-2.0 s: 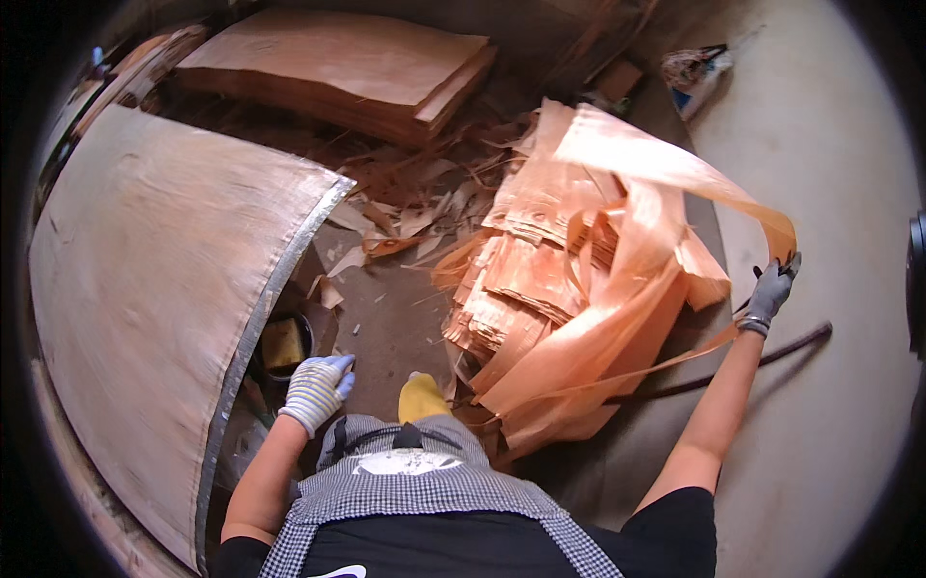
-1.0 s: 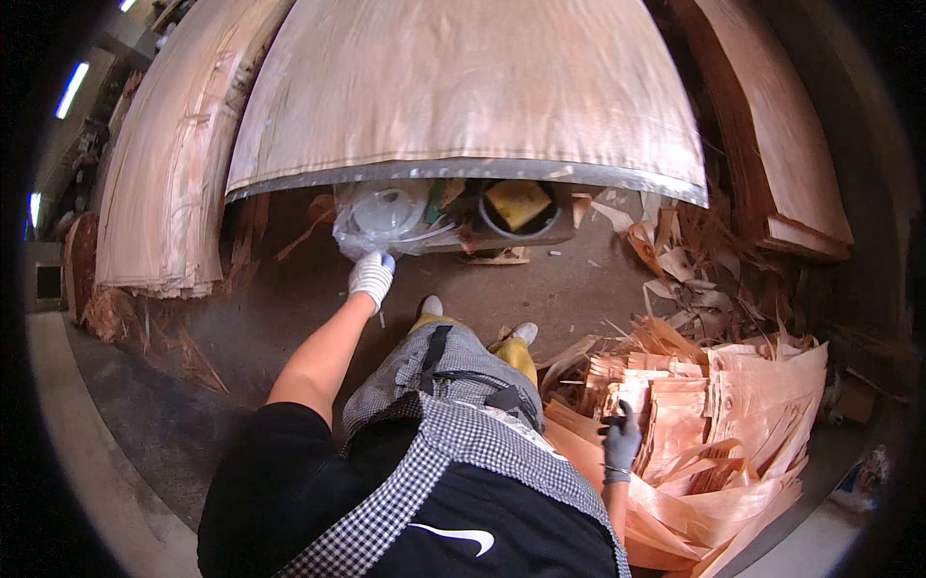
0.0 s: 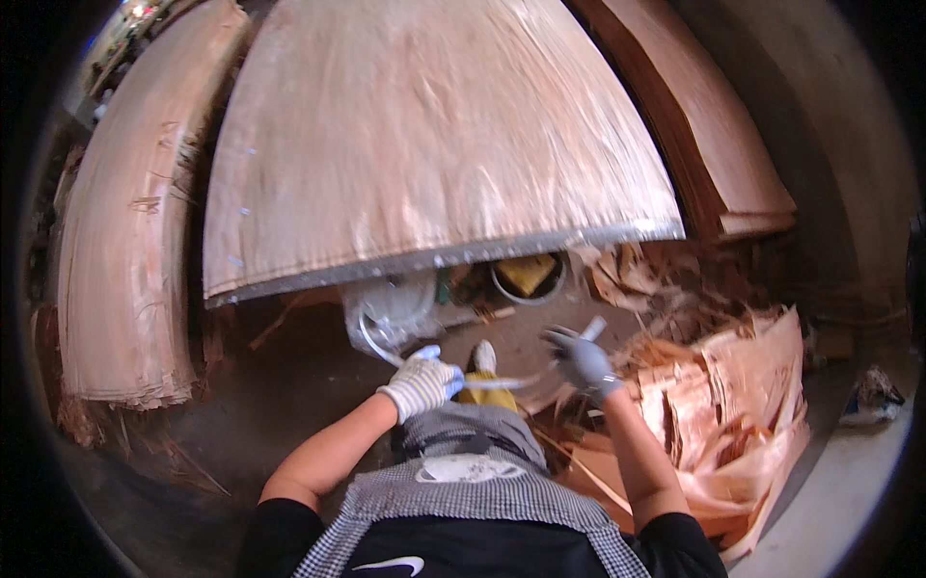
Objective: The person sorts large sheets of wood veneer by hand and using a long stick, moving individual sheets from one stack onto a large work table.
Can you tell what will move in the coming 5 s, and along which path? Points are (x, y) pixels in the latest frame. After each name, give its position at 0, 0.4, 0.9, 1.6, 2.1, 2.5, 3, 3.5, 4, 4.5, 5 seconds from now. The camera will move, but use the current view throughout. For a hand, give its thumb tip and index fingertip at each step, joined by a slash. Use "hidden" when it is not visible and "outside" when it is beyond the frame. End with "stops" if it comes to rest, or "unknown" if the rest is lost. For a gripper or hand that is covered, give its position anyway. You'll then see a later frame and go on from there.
white tape strip: (514, 383) (487, 325) (510, 282) (406, 337) (308, 388) (213, 349) (148, 212) (148, 136) (198, 49) (274, 12) outside
small black-handled knife: hidden hidden hidden hidden (340, 426) (221, 344) hidden hidden hidden hidden outside
left hand: (460, 389)/(456, 384) (481, 349)/(482, 353) (495, 292)/(493, 271) (523, 309)/(523, 282) (309, 395)/(309, 391) (215, 383)/(217, 384) (129, 337)/(133, 335) (144, 138)/(149, 137) (195, 51)/(197, 51) (249, 0)/(253, 0) outside
right hand: (555, 359)/(544, 336) (522, 344)/(520, 339) (534, 276)/(535, 278) (721, 332)/(719, 342) (312, 379)/(310, 381) (210, 307)/(210, 315) (146, 217)/(150, 219) (147, 140)/(150, 139) (195, 48)/(199, 48) (278, 8)/(279, 10) outside

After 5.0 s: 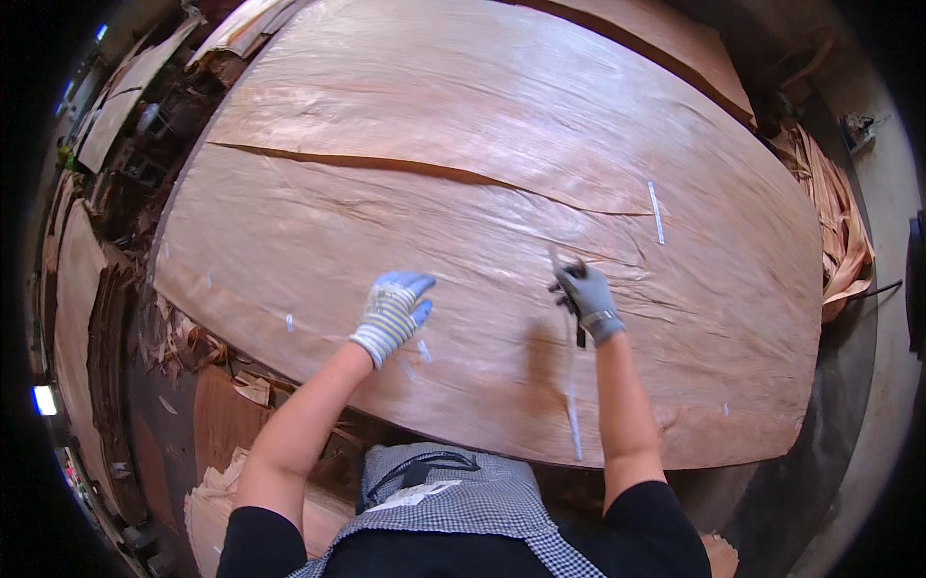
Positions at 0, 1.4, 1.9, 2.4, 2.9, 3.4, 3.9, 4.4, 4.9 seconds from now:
white tape strip: (570, 361) (552, 234) (430, 203) (343, 166) (385, 190) (387, 169) (288, 126) (255, 139) (272, 128)
small black-handled knife: (580, 318) hidden (452, 209) (366, 205) (398, 163) (349, 152) (299, 142) (242, 129) (281, 107)
left hand: (428, 303)/(431, 281) (523, 146)/(530, 134) (344, 163)/(339, 136) (326, 173)/(330, 149) (338, 145)/(344, 135) (369, 114)/(380, 99) (226, 157)/(218, 143) (223, 152)/(210, 141) (226, 144)/(227, 135)
right hand: (560, 270)/(558, 275) (561, 144)/(568, 153) (424, 195)/(428, 202) (351, 170)/(351, 178) (386, 132)/(389, 139) (400, 115)/(410, 120) (287, 126)/(292, 130) (234, 136)/(242, 136) (263, 96)/(266, 99)

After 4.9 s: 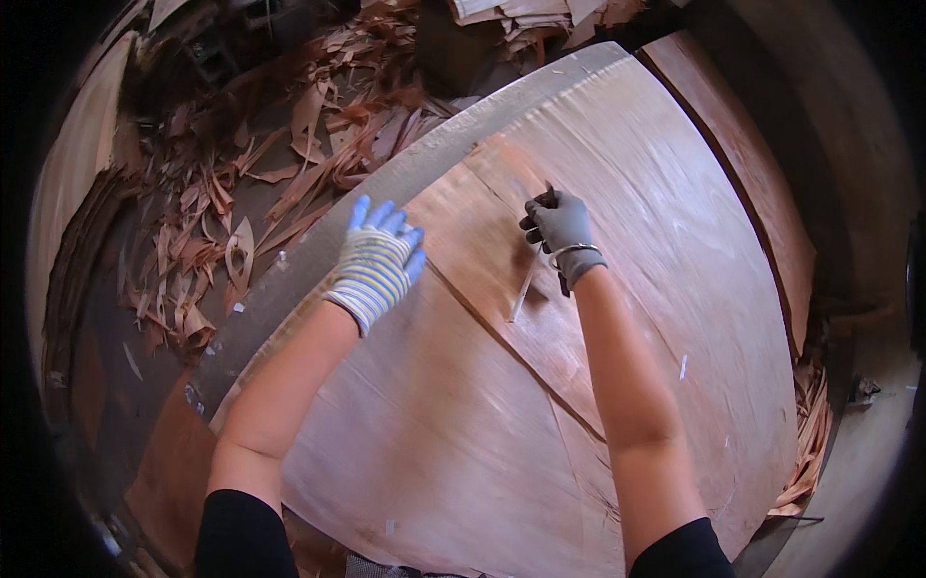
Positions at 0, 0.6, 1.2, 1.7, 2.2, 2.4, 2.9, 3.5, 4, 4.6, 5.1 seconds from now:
white tape strip: (524, 289) (543, 245) (621, 348) (561, 397) (584, 411) (549, 385) hidden hidden hidden hidden hidden
small black-handled knife: (560, 267) hidden hidden (565, 470) (569, 461) (570, 457) hidden hidden hidden hidden hidden
left hand: (419, 251)/(421, 222) (507, 191)/(521, 168) (579, 309)/(594, 276) (536, 393)/(558, 342) (542, 424)/(566, 403) (519, 364)/(536, 327) (502, 351)/(518, 325) outside outside outside outside
right hand: (527, 200)/(525, 206) (544, 191)/(546, 200) (621, 358)/(614, 359) (566, 409)/(560, 416) (586, 415)/(582, 420) (558, 391)/(553, 394) (549, 495)/(555, 502) outside outside outside outside

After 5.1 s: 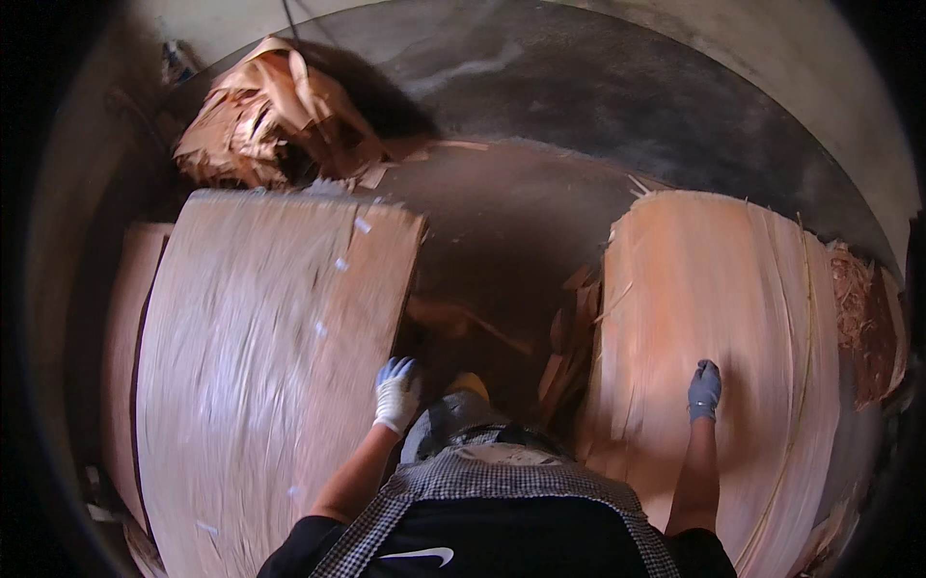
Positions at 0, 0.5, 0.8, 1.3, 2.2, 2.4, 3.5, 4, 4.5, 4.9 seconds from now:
large cracked wood veneer sheet: (253, 433) (253, 433) (253, 433) (253, 433) (253, 433) (253, 433) (253, 433) (253, 433) (207, 292) (196, 196)
long bamboo stick: (805, 383) (805, 383) (805, 383) (805, 383) (797, 381) (781, 368) (539, 318) (469, 299) (451, 288) (330, 283)
left hand: (419, 380)/(418, 363) (511, 170)/(519, 159) (574, 147)/(582, 143) (659, 156)/(664, 161) (792, 225)/(792, 225) (775, 207)/(771, 206) (467, 222)/(459, 235) (419, 287)/(424, 294) (359, 238)/(360, 253) (256, 185)/(242, 202)
right hand: (702, 374)/(703, 370) (689, 370)/(693, 370) (693, 359)/(693, 364) (694, 225)/(702, 233) (696, 213)/(699, 224) (704, 211)/(705, 221) (468, 124)/(464, 128) (412, 134)/(408, 143) (380, 131)/(379, 139) (341, 135)/(340, 134)

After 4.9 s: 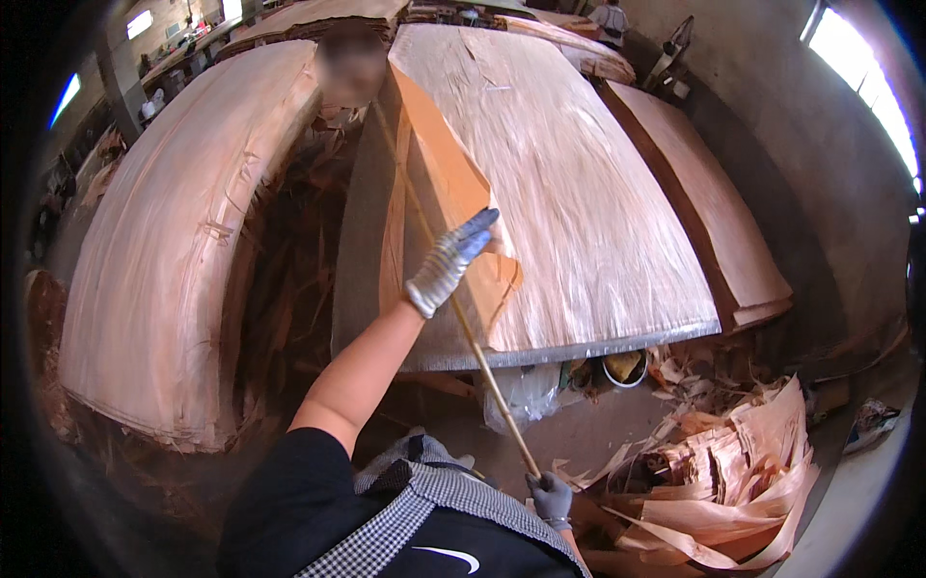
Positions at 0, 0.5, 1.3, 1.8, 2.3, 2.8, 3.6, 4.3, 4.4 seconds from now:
large cracked wood veneer sheet: (543, 173) (452, 127) (608, 165) (716, 224) (802, 221) (812, 221) (763, 240) (781, 271) (782, 272)
long bamboo stick: (456, 306) (526, 372) (583, 328) (684, 316) (763, 333) hidden hidden hidden hidden
small black-handled knife: hidden hidden (598, 373) (716, 349) (771, 352) hidden hidden hidden hidden
left hand: (485, 243)/(492, 221) (361, 330)/(370, 325) (442, 315)/(441, 315) (589, 298)/(587, 297) (703, 314)/(699, 315) (689, 314)/(687, 315) (611, 344)/(614, 348) (636, 355)/(636, 354) (640, 359)/(639, 359)
right hand: (529, 479)/(538, 485) (534, 429)/(537, 441) (602, 324)/(597, 336) (719, 308)/(715, 316) (776, 322)/(774, 325) (775, 322)/(773, 324) (771, 329)/(772, 331) (765, 349)/(767, 350) (764, 353)/(767, 354)

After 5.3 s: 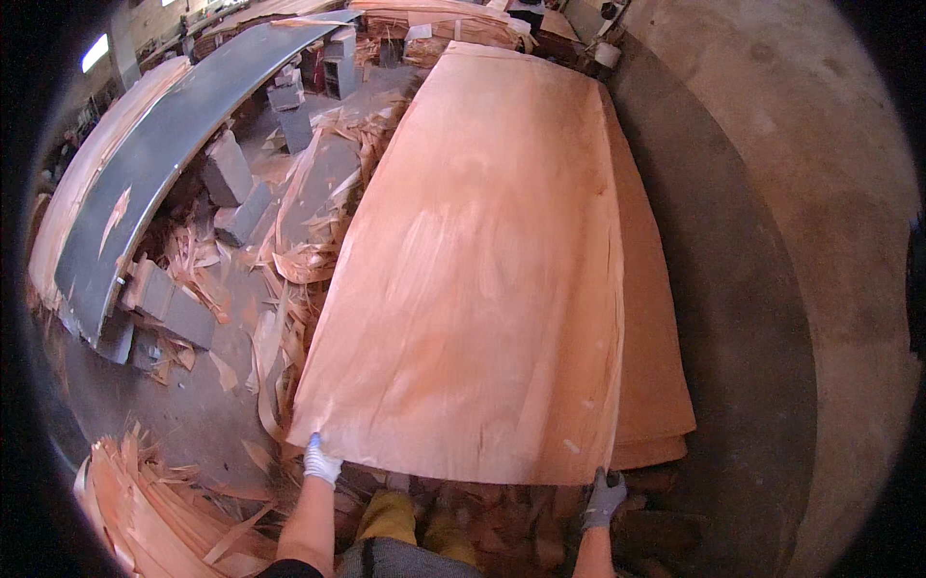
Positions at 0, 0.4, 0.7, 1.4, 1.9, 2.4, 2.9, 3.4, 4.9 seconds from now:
large cracked wood veneer sheet: (485, 253) (482, 240) (480, 232) (469, 288) (490, 335) (493, 339) (565, 305) (626, 288) (666, 296)
long bamboo stick: hidden hidden hidden hidden hidden hidden (591, 462) (659, 439) (673, 339)
left hand: (314, 431)/(330, 427) (310, 405)/(322, 401) (320, 395)/(333, 393) (337, 412)/(350, 418) (350, 420)/(350, 423) (345, 425)/(347, 428) (480, 439)/(478, 437) (547, 438)/(542, 425) (689, 388)/(682, 381)
right hand: (603, 468)/(609, 470) (616, 440)/(620, 441) (624, 428)/(627, 432) (634, 419)/(633, 423) (616, 438)/(616, 434) (607, 456)/(616, 445) (584, 499)/(586, 492) (660, 450)/(661, 451) (681, 442)/(679, 444)

